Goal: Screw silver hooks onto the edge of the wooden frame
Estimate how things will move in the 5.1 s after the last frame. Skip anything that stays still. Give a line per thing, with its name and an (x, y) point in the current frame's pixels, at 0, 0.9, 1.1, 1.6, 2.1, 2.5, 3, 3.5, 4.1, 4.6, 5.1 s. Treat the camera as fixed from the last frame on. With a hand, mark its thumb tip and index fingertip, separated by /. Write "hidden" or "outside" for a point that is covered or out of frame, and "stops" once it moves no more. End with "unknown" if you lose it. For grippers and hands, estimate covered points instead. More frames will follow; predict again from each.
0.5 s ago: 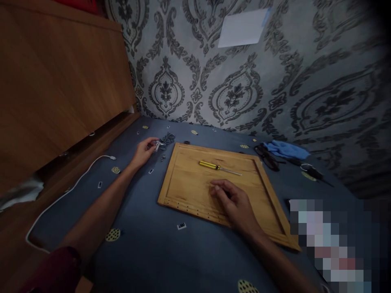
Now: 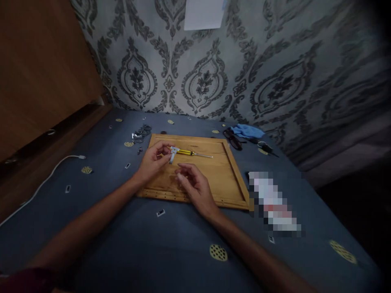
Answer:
silver metal hook: (173, 153) (180, 166) (184, 167) (172, 173) (167, 180) (165, 183) (156, 168) (146, 158) (132, 153) stops
left hand: (173, 155)/(174, 147) (180, 157)/(178, 162) (185, 168)/(183, 163) (177, 191)/(175, 173) (169, 194)/(167, 178) (169, 189)/(167, 180) (156, 173)/(155, 164) (147, 161)/(146, 153) (130, 138)/(133, 136) (131, 139)/(132, 141) (132, 134)/(134, 133)
right hand: (178, 174)/(176, 167) (178, 178)/(177, 181) (178, 175)/(175, 179) (165, 177)/(163, 170) (163, 183)/(162, 174) (165, 189)/(171, 199) (168, 180)/(168, 189) (169, 186)/(169, 197) (171, 185)/(172, 198) stops

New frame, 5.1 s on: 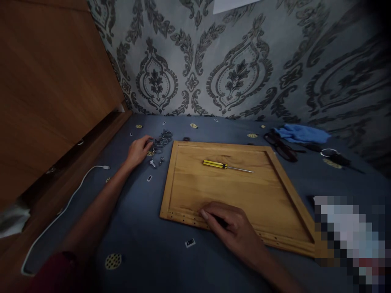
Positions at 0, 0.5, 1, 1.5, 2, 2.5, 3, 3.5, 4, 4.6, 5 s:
left hand: (152, 143)/(154, 141) (152, 144)/(153, 145) (154, 143)/(152, 141) (150, 145)/(152, 145) (150, 145)/(153, 146) (151, 142)/(154, 140) (159, 142)/(157, 138) (163, 138)/(162, 133) unknown

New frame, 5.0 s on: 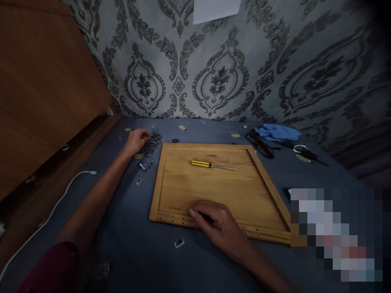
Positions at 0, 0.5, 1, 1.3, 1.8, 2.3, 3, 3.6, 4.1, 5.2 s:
left hand: (149, 137)/(149, 137) (151, 142)/(154, 142) (150, 140)/(153, 140) (151, 141)/(153, 141) (148, 138)/(151, 139) (151, 144)/(151, 145) (151, 144)/(152, 145) (147, 142)/(150, 141) (145, 147)/(145, 144) unknown
right hand: (190, 207)/(196, 226) (189, 208)/(195, 226) (190, 208)/(195, 226) (190, 208)/(195, 226) (189, 207)/(193, 226) (190, 208)/(192, 225) (189, 208)/(193, 225) (190, 208)/(195, 226) (189, 209)/(194, 225) (184, 212)/(184, 218)

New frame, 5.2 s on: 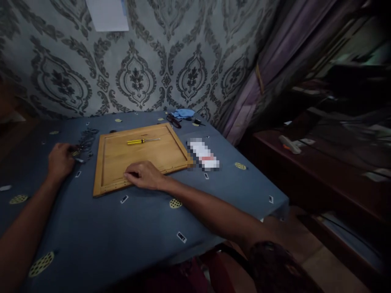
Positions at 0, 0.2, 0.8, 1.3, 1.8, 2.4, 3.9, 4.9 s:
silver metal hook: (79, 160) (79, 160) (79, 160) (80, 159) (78, 156) (71, 152) (107, 176) (113, 174)
right hand: (125, 176)/(127, 180) (125, 176)/(127, 180) (128, 176)/(127, 181) (129, 175)/(127, 180) (128, 176)/(129, 183) (128, 175)/(129, 182) (118, 187)/(114, 187) (113, 183)/(113, 191)

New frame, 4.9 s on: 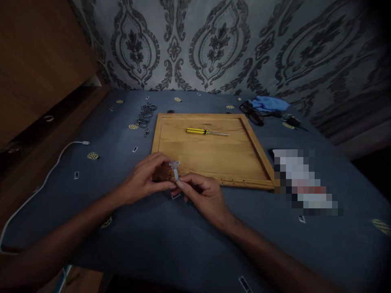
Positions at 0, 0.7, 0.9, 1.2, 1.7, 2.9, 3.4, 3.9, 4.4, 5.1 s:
silver metal hook: (175, 169) (173, 172) (172, 173) (161, 165) (158, 174) (162, 178) stops
left hand: (179, 185)/(175, 165) (176, 185)/(174, 166) (174, 183)/(171, 168) (163, 176)/(162, 161) (159, 187)/(160, 169) (162, 193)/(162, 172) (161, 190)/(161, 173) stops
right hand: (175, 182)/(170, 187) (174, 181)/(172, 194) (172, 185)/(170, 195) (175, 189)/(165, 186) (172, 182)/(167, 176) (173, 184)/(165, 177) stops

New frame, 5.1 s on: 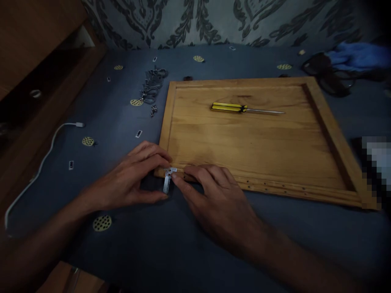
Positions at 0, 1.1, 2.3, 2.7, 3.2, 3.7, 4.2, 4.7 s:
left hand: (170, 193)/(172, 172) (170, 193)/(172, 171) (170, 190)/(172, 171) (171, 191)/(172, 172) (170, 191)/(172, 172) (170, 190)/(172, 172) (170, 192)/(171, 173) (166, 193)/(170, 162)
right hand: (188, 186)/(174, 177) (182, 191)/(170, 181) (184, 193)/(171, 181) (186, 191)/(170, 182) (186, 189)/(169, 181) (183, 191)/(169, 183) stops

